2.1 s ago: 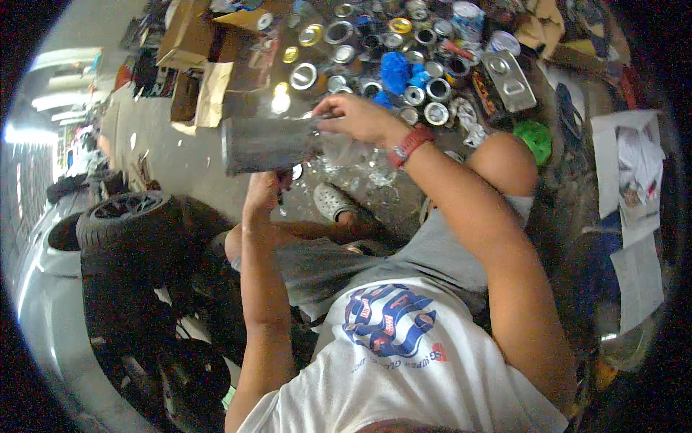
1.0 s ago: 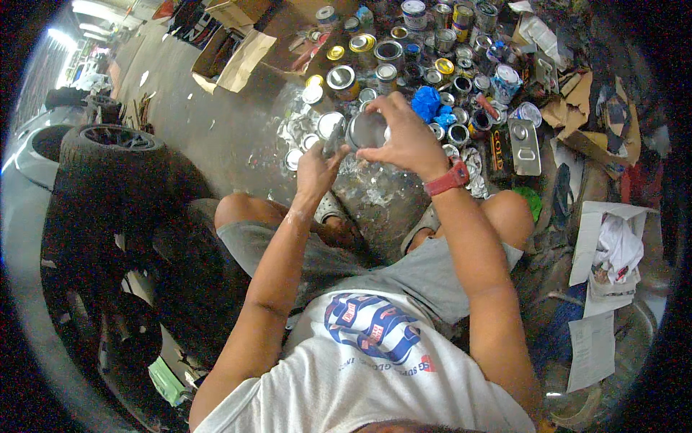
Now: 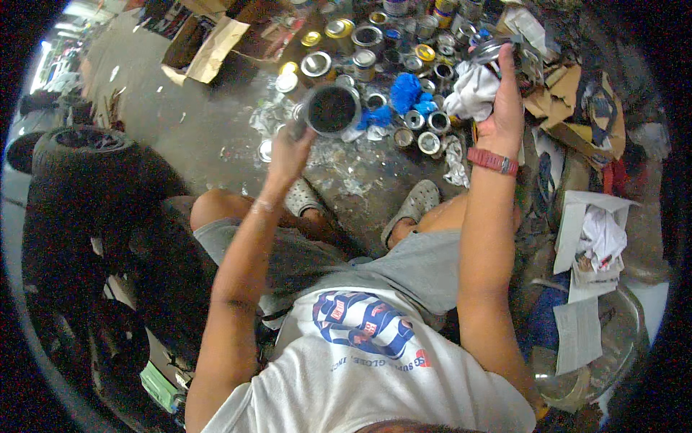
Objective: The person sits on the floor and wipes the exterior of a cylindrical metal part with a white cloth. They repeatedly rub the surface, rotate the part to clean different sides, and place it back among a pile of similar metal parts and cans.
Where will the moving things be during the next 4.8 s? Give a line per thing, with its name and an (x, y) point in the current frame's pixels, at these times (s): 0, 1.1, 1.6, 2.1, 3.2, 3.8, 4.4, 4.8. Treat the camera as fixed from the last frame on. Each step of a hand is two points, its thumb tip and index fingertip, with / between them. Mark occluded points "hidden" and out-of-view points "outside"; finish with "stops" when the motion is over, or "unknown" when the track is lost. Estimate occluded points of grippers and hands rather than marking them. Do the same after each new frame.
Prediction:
spray gun with gray cup: (328, 113) (324, 44) (346, 47) (343, 72) (392, 92) (390, 94) (415, 115) (385, 98)
round gray cup lid: (492, 50) (413, 123) stops
white wiping cloth: (471, 90) (420, 155) (502, 106) (490, 188) hidden hidden (515, 182) (499, 164)
rectangular black GOLD tin: (504, 143) (504, 143) (504, 143) (504, 143) (469, 109) (448, 105) (509, 135) (516, 131)
left hand: (318, 126)/(310, 123) (313, 53)/(315, 69) (326, 66)/(322, 83) (338, 89)/(329, 108) (377, 104)/(348, 99) (378, 105)/(349, 101) (393, 120)/(379, 112) (372, 113)/(363, 118)
right hand: (512, 53)/(487, 51) (405, 136)/(426, 124) (473, 87)/(490, 78) (492, 166)/(530, 179) (495, 136)/(491, 64) (476, 129)/(464, 62) (508, 151)/(547, 139) (508, 139)/(541, 154)

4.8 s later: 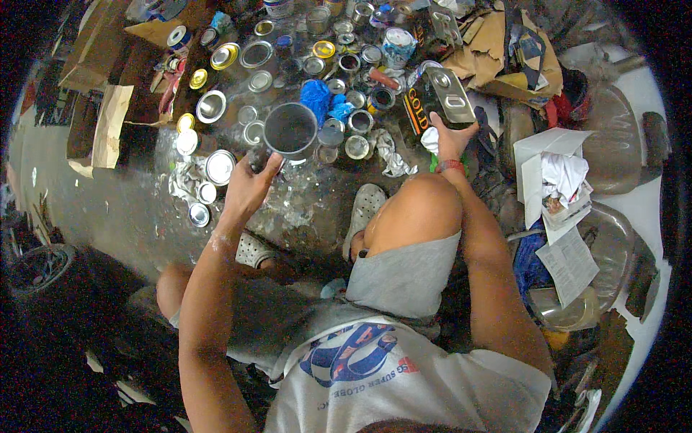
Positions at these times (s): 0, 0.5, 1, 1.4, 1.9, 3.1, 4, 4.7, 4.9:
spray gun with gray cup: (288, 130) (284, 129) (247, 131) (212, 167) (217, 172) (219, 145) (255, 166) (273, 167) (268, 172)
white wiping cloth: (431, 141) (421, 153) (397, 93) (287, 154) (281, 158) (291, 131) (348, 111) (362, 96) (358, 94)
left hand: (279, 156)/(272, 160) (275, 155)/(266, 154) (232, 151)/(240, 148) (218, 191)/(219, 184) (221, 185)/(228, 195) (218, 165)/(239, 169) (252, 183)/(255, 189) (285, 177)/(278, 201) (289, 185)/(274, 208)
right hand: (433, 113)/(472, 114) (418, 126)/(455, 123) (414, 94)/(405, 63) (292, 137)/(284, 125) (272, 147)/(270, 136) (285, 125)/(283, 114) (366, 85)/(366, 68) (379, 81)/(377, 63) (379, 80)/(373, 57)

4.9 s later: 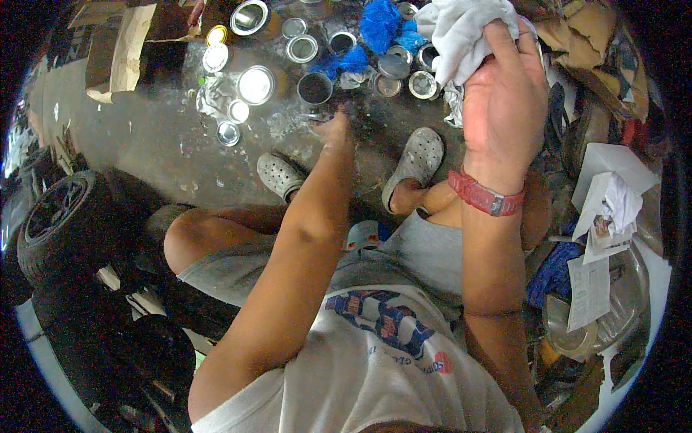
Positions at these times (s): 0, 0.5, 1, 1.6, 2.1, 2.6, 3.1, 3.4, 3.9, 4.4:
round gray cup lid: (394, 65) (394, 65) (399, 57) (299, 96) (283, 114) (297, 110) (307, 108) (320, 124) (301, 121) (297, 86)
white wiping cloth: (463, 35) (488, 37) (474, 27) (323, 105) (336, 111) (332, 115) (343, 116) (354, 121) (345, 106) (339, 103)
left hand: (337, 108)/(315, 129) (411, 78)/(391, 55) (408, 76)/(383, 52) (283, 83)/(305, 54) (267, 110)/(263, 77) (312, 116)/(272, 72) (318, 126)/(280, 70) (335, 140)/(321, 82) (316, 130)/(285, 80) (292, 78)/(280, 53)
right hand: (500, 29)/outside (516, 31)/(510, 8) (507, 26)/(502, 3) (341, 114)/(333, 83) (332, 111)/(319, 75) (329, 119)/(316, 91) (338, 96)/(339, 51) (336, 99)/(334, 58) (332, 80)/(345, 53) (345, 76)/(348, 44)

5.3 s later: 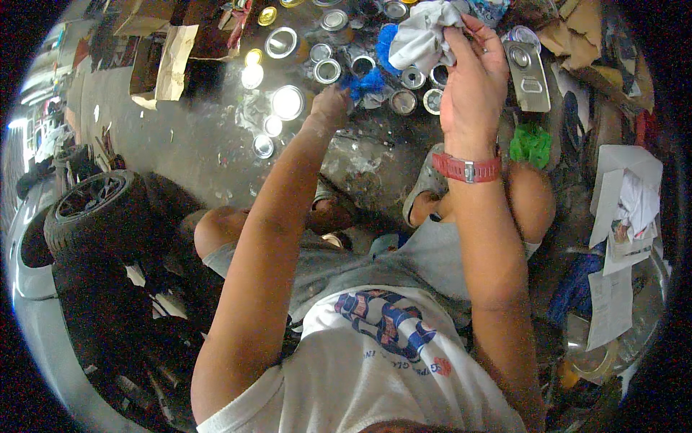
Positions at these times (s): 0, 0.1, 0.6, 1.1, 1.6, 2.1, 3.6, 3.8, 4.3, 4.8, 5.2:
white wiping cloth: (422, 36) (419, 39) (309, 79) (292, 83) (305, 88) (340, 101) (407, 29) (417, 28) (405, 81) stops
left hand: (344, 107)/(346, 96) (345, 109)/(346, 95) (241, 103)/(319, 77) (304, 119)/(295, 97) (311, 116)/(304, 101) (331, 120)/(329, 103) (261, 158)/(301, 135) (237, 165)/(270, 136) (141, 224)/(154, 180) (114, 163)/(127, 125) (202, 95)/(191, 81)
right hand: (448, 27)/(460, 16) (438, 28)/(450, 15) (309, 110)/(297, 86) (295, 111)/(291, 111) (331, 92)/(314, 88) (356, 70)/(319, 60) (407, 38)/(409, 20) (429, 21)/(440, 11) (427, 19)/(456, 6) (424, 23)/(445, 9) (391, 44)/(411, 20)

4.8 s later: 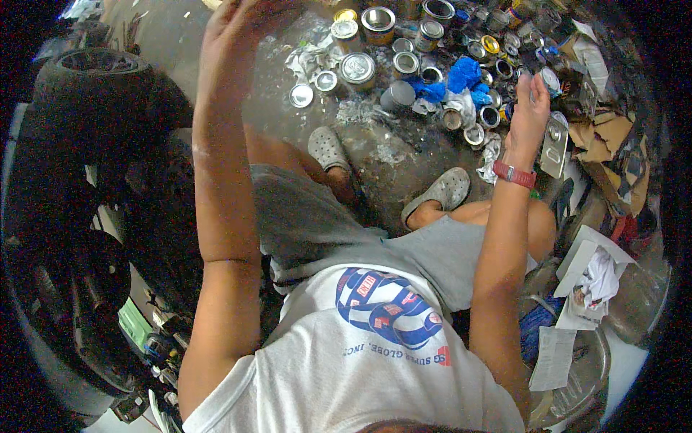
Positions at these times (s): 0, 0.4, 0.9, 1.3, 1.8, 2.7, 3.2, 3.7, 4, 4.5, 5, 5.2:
large yellow-labeled paint can: (358, 71) (358, 71) (358, 71) (357, 71) (364, 75) (371, 62) stops
small ribbed silver can: (325, 81) (325, 81) (325, 81) (325, 81) (325, 81) (325, 81) (325, 81) (325, 81) (325, 81) (325, 81) (325, 81) (341, 70)
left hand: outside (350, 4)/outside outside outside outside outside (264, 4)/(257, 1) outside (313, 7)/outside (331, 12)/(316, 3) (456, 56)/(452, 48) (433, 44)/(429, 37)
right hand: (522, 74)/(533, 74) (495, 73)/(510, 67) (387, 103)/(397, 70) (354, 91)/(345, 60) (365, 93)/(355, 64) (350, 86)/(349, 59) (327, 86)/(316, 73) (360, 153)/(342, 122) (405, 170)/(396, 139) (398, 180)/(389, 149) (365, 112)/(350, 80) (350, 70)/(340, 59)

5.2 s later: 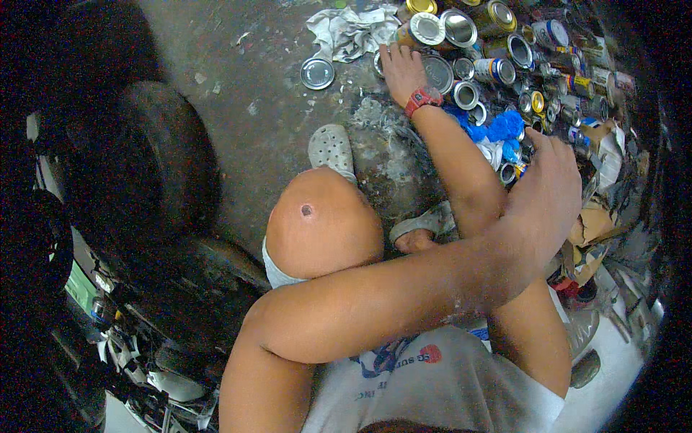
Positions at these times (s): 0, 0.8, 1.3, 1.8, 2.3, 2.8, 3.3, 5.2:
small ribbed silver can: (383, 63) (399, 118) (404, 138) (405, 133) (405, 126) (409, 127) (425, 127) (413, 141)
left hand: (555, 185)/(551, 164) (550, 184)/(549, 168) (548, 199)/(549, 179) (549, 195)/(550, 174) (542, 204)/(548, 184) (541, 205)/(548, 181) stops
right hand: (392, 67)/(385, 48) (389, 133)/(429, 85) (394, 151)/(440, 109) (393, 145)/(442, 106) (400, 137)/(425, 106) (416, 146)/(432, 100) (412, 140)/(446, 99) (402, 148)/(434, 112)

